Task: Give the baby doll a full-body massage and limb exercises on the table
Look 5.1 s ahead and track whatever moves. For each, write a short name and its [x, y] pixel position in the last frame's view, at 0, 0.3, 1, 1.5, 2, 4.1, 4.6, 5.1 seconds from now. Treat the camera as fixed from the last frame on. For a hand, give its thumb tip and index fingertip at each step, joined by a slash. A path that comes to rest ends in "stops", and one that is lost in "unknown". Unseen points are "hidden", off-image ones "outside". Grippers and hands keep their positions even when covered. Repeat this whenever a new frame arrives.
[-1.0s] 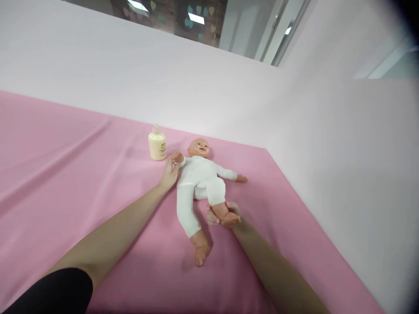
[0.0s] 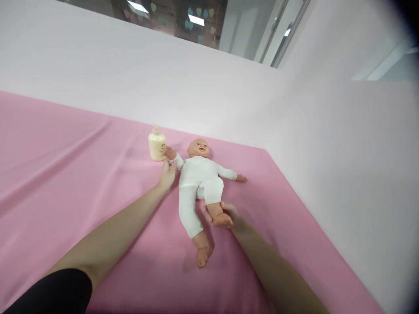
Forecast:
left hand: [176, 161]/[175, 156] [164, 158]/[165, 157] [192, 177]/[198, 170] [177, 161]/[174, 154] [179, 163]/[177, 156] [160, 160]/[163, 156] [167, 176]/[177, 174] [184, 206]/[198, 221]
right hand: [219, 201]/[205, 210] [225, 234]/[204, 233] [218, 187]/[214, 193] [219, 216]/[205, 223] [226, 204]/[209, 212] [217, 214]/[205, 224] [210, 214]/[205, 219] [227, 197]/[224, 197]

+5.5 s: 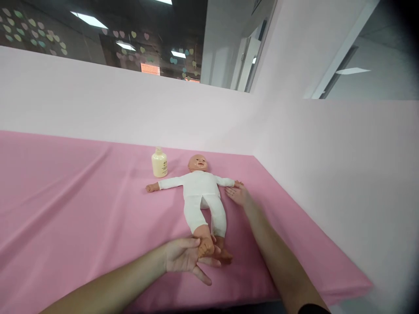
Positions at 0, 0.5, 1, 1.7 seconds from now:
left hand: [200, 240]/[214, 243] [195, 253]/[205, 254] [194, 249]/[202, 254] [189, 205]/[188, 231]
right hand: [233, 185]/[229, 183] [234, 180]/[232, 179] [239, 179]/[235, 180] [221, 181]/[226, 170]

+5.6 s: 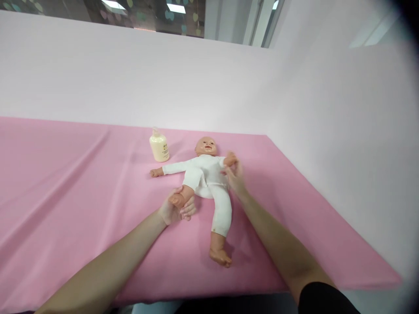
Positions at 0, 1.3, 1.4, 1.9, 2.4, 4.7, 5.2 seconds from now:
left hand: [185, 186]/[185, 206] [181, 183]/[182, 203] [181, 182]/[182, 201] [184, 205]/[191, 227] unknown
right hand: [220, 171]/[222, 160] [226, 165]/[229, 156] [218, 171]/[221, 161] [225, 168]/[227, 159] [256, 157]/[248, 154] [236, 158]/[238, 152] [209, 190]/[202, 177]

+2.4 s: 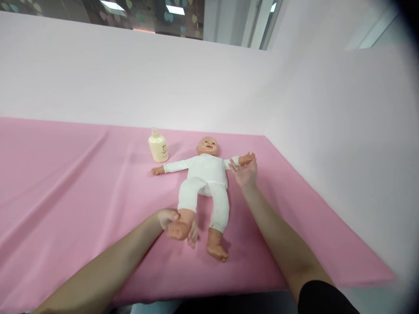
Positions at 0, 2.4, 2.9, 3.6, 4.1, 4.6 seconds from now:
right hand: [253, 157]/[246, 154] [234, 157]/[236, 152] [207, 189]/[201, 177] [255, 161]/[252, 158] [210, 182]/[206, 170] [249, 156]/[252, 150]

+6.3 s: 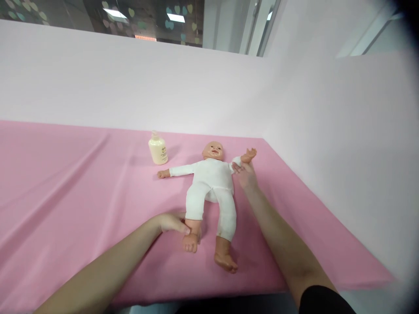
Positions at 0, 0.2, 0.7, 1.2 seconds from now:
left hand: [188, 233]/[198, 239] [187, 208]/[196, 223] [188, 221]/[199, 233] [190, 229]/[203, 230]
right hand: [240, 163]/[242, 160] [218, 177]/[218, 165] [214, 183]/[209, 174] [241, 165]/[246, 160]

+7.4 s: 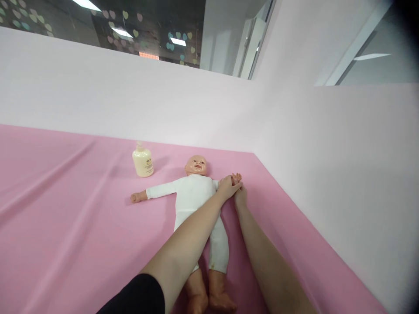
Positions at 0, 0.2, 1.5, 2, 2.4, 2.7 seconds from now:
left hand: [242, 183]/[236, 182] [242, 181]/[236, 183] [239, 177]/[235, 181] stops

